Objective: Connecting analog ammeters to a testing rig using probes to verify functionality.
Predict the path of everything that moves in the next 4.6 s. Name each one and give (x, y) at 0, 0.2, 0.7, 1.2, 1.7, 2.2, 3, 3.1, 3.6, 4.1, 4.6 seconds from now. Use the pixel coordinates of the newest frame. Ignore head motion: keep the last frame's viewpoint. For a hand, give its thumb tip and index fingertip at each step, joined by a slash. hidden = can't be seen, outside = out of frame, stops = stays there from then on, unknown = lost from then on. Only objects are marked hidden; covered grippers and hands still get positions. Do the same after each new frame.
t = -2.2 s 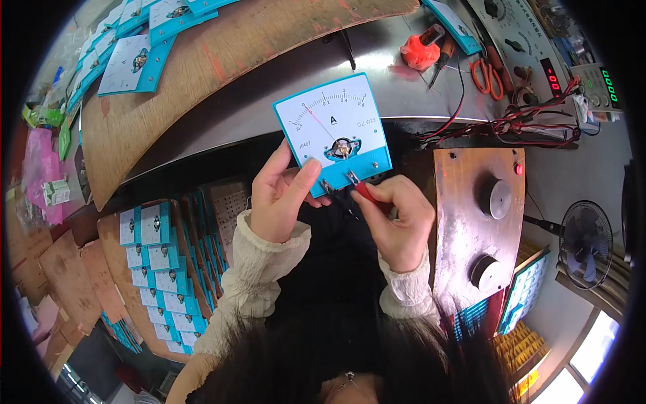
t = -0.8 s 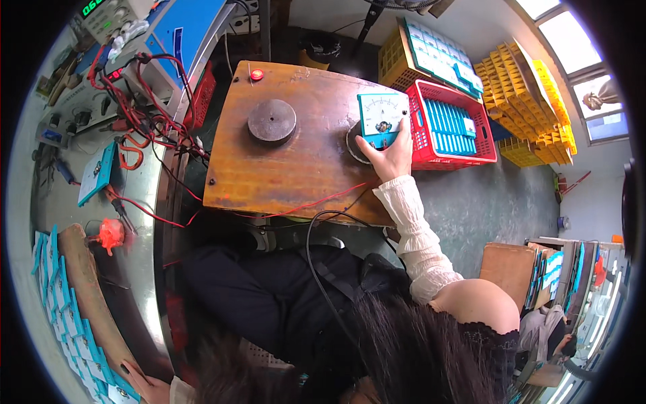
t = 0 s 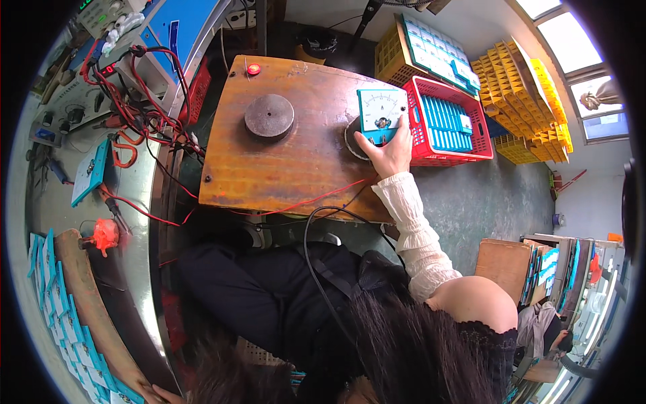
teal analog ammeter with white dial: (383, 115) (384, 115) (283, 88) (207, 209) (190, 338) (186, 335) (319, 128) (373, 110) (381, 113) stops
red alligator clip test lead: (383, 142) (386, 143) (344, 193) (286, 261) (231, 326) (222, 325) (324, 207) (336, 193) (382, 140) stops
small black hand tool: (156, 371) (166, 371) (195, 369) (213, 318) hidden hidden (230, 300) (224, 301) (231, 295) stops
left hand: (143, 377)/(131, 370) (144, 382)/(131, 382) (196, 372)/(182, 370) (223, 316)/(198, 308) (211, 359)/(188, 346) (207, 355)/(187, 343) (244, 313)/(211, 294) (231, 313)/(205, 296) (234, 306)/(211, 286) stops
right hand: (359, 137)/(406, 115) (361, 136)/(406, 115) (272, 116)/(304, 81) (224, 255)/(214, 182) (235, 329)/(225, 312) (227, 327)/(220, 319) (301, 168)/(338, 120) (353, 133)/(391, 110) (355, 135)/(401, 115) stops

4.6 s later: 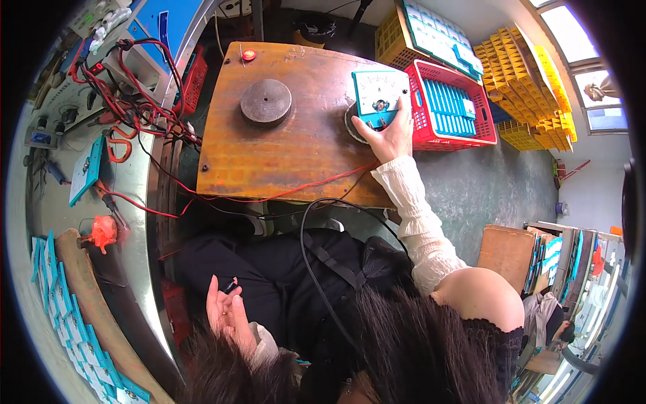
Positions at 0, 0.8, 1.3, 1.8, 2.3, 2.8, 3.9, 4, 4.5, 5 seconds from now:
teal analog ammeter with white dial: (380, 98) (190, 306) (192, 341) (190, 336) (187, 327) outside hidden hidden hidden hidden
teal analog ammeter with white dial: (131, 393) (131, 393) (131, 393) (131, 393) (131, 393) (131, 393) (131, 393) (131, 393) outside (162, 359)
red alligator clip test lead: (383, 125) (227, 314) (229, 331) (228, 324) (225, 316) (213, 302) (216, 272) (221, 281) (247, 252) (231, 325)
black alligator clip test lead: hidden (230, 326) (233, 354) (230, 349) (228, 341) hidden hidden hidden hidden (217, 330)
small black hand tool: (230, 287) hidden hidden hidden hidden hidden hidden (173, 403) hidden hidden
left hand: (235, 297)/(212, 277) (214, 329)/(195, 321) (213, 361)/(196, 348) (210, 357)/(193, 343) (205, 348)/(188, 336) outside outside outside/(166, 402) outside (190, 356)/(170, 342)
right hand: (357, 120)/(404, 97) (232, 323)/(182, 279) (237, 337)/(226, 327) (236, 329)/(225, 319) (231, 315)/(220, 311) (221, 310)/(211, 307) (217, 281)/(208, 273) (221, 289)/(212, 282) (245, 264)/(241, 253) (228, 324)/(216, 327)

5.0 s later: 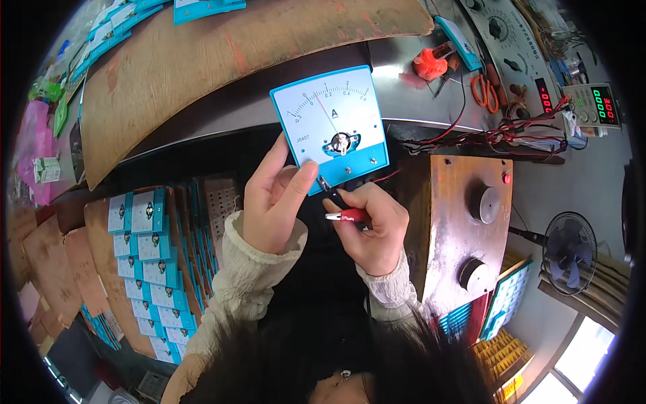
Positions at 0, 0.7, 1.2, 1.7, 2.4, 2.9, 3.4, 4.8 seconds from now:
teal analog ammeter with white dial: (331, 128) (349, 133) (386, 150) (488, 275) (482, 277) (483, 276) (483, 274) (314, 143)
red alligator clip test lead: (350, 215) (371, 195) (386, 206) hidden hidden hidden hidden (340, 200)
black alligator clip test lead: (332, 194) (336, 194) (357, 205) hidden hidden hidden hidden (303, 204)
small black hand tool: hidden hidden hidden (360, 175) (379, 197) (370, 193) (370, 197) hidden
left hand: (310, 164)/(297, 121) (322, 167)/(311, 126) (346, 182)/(340, 141) (354, 182)/(360, 152) (374, 203)/(383, 170) (367, 195)/(373, 163) (363, 201)/(369, 168) (289, 176)/(289, 147)
right hand: (341, 207)/(347, 198) (366, 199)/(384, 196) (348, 210)/(431, 162) (470, 266)/(487, 291) (464, 265)/(481, 294) (464, 266)/(482, 294) (464, 264)/(482, 286) (334, 209)/(344, 195)

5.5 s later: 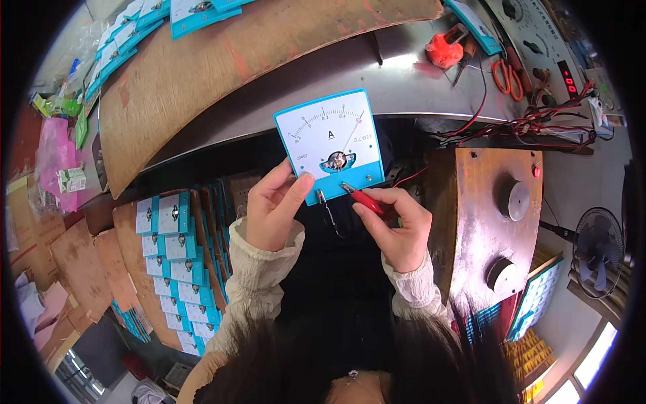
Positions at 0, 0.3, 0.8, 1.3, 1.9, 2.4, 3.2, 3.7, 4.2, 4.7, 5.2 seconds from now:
teal analog ammeter with white dial: (330, 145) (348, 150) (296, 148) (200, 370) hidden hidden hidden hidden hidden hidden hidden
teal analog ammeter with white dial: (196, 14) (196, 14) (196, 14) (196, 14) (196, 14) (192, 17) (329, 129) (344, 137) (356, 142) (510, 254) (509, 276)
red alligator clip test lead: (364, 200) (375, 204) (371, 214) (393, 197) (413, 181) (393, 208) (364, 212) (385, 202) (379, 198) (462, 259) (492, 284)
black alligator clip test lead: (325, 206) (338, 212) hidden hidden hidden hidden (345, 194) (341, 197) (349, 199) hidden hidden
small black hand tool: hidden hidden hidden hidden hidden (200, 43) hidden hidden hidden (297, 87) (213, 38)
left hand: (310, 180)/(308, 149) (323, 182)/(325, 152) (296, 194)/(286, 183) (206, 381)/(207, 378) (154, 327)/(145, 332) (188, 17)/(198, 30) (314, 166)/(304, 121) (322, 166)/(315, 127) (332, 171)/(327, 134) (305, 111)/(301, 82) (211, 58)/(230, 29)
right hand: (359, 207)/(370, 192) (368, 209)/(381, 200) (350, 215)/(354, 203) (376, 146)/(381, 137) (401, 177)/(405, 170) (380, 206)/(390, 197) (344, 213)/(353, 196) (375, 209)/(389, 201) (370, 205)/(406, 180) (491, 249)/(513, 272) (497, 263)/(510, 293)

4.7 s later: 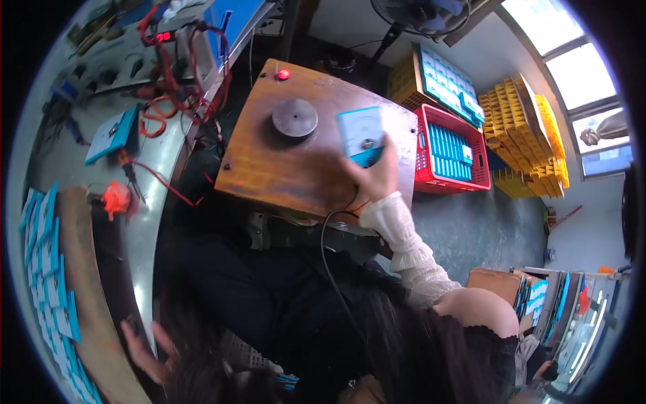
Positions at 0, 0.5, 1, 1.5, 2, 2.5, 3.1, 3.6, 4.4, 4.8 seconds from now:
teal analog ammeter with white dial: (362, 135) (392, 137) (392, 136) (393, 136) (380, 136) (167, 338) (166, 336) (173, 325) (179, 307) (314, 156)
red alligator clip test lead: (323, 220) (391, 163) hidden hidden hidden (221, 319) (217, 311) (225, 309) (227, 305) (316, 226)
black alligator clip test lead: hidden hidden hidden hidden hidden (215, 347) (215, 344) (219, 339) (227, 326) hidden
small black hand tool: (133, 325) (99, 340) (102, 342) (112, 349) (213, 295) hidden hidden hidden hidden (223, 276)
left hand: (149, 326)/(131, 320) (112, 346)/(95, 328) (120, 352)/(101, 330) (124, 350)/(109, 343) (221, 298)/(198, 285) (191, 345)/(174, 330) (190, 344)/(174, 329) (197, 335)/(177, 320) (205, 322)/(189, 308) (242, 293)/(210, 269)
right hand: (344, 162)/(385, 135) (368, 153)/(412, 139) (371, 152)/(412, 138) (370, 154)/(413, 136) (360, 156)/(396, 130) (229, 328)/(220, 316) (225, 317)/(215, 307) (232, 313)/(221, 303) (233, 312)/(209, 272) (302, 200)/(339, 147)

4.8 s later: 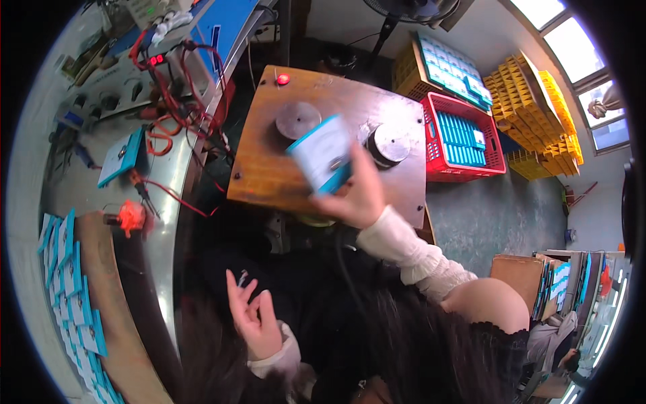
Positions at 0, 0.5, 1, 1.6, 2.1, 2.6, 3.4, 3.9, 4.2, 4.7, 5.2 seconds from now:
teal analog ammeter with white dial: (325, 155) (401, 125) (400, 125) (401, 125) (397, 123) (367, 128) (210, 326) (199, 332) (199, 332) (198, 317) (183, 334)
red alligator clip test lead: (333, 224) (402, 152) (402, 153) (402, 153) (401, 150) (355, 204) (249, 317) (241, 320) (241, 322) (241, 311) (245, 321)
black alligator clip test lead: hidden hidden hidden hidden hidden hidden (245, 348) (238, 348) (239, 349) (240, 335) hidden
left hand: (262, 294)/(230, 273) (248, 287)/(223, 267) (258, 288)/(235, 266) (263, 289)/(238, 266) (257, 292)/(233, 272) (260, 289)/(243, 269) (224, 353)/(211, 342) (219, 357)/(206, 347) (220, 358)/(205, 348) (217, 346)/(203, 335) (219, 349)/(208, 352)
right hand: (317, 199)/(350, 143) (380, 146)/(424, 124) (381, 147)/(425, 125) (382, 147)/(425, 125) (378, 147)/(423, 122) (350, 157)/(390, 121) (249, 327)/(230, 293) (247, 326)/(237, 313) (247, 326)/(236, 314) (247, 316)/(235, 304) (248, 330)/(234, 324)

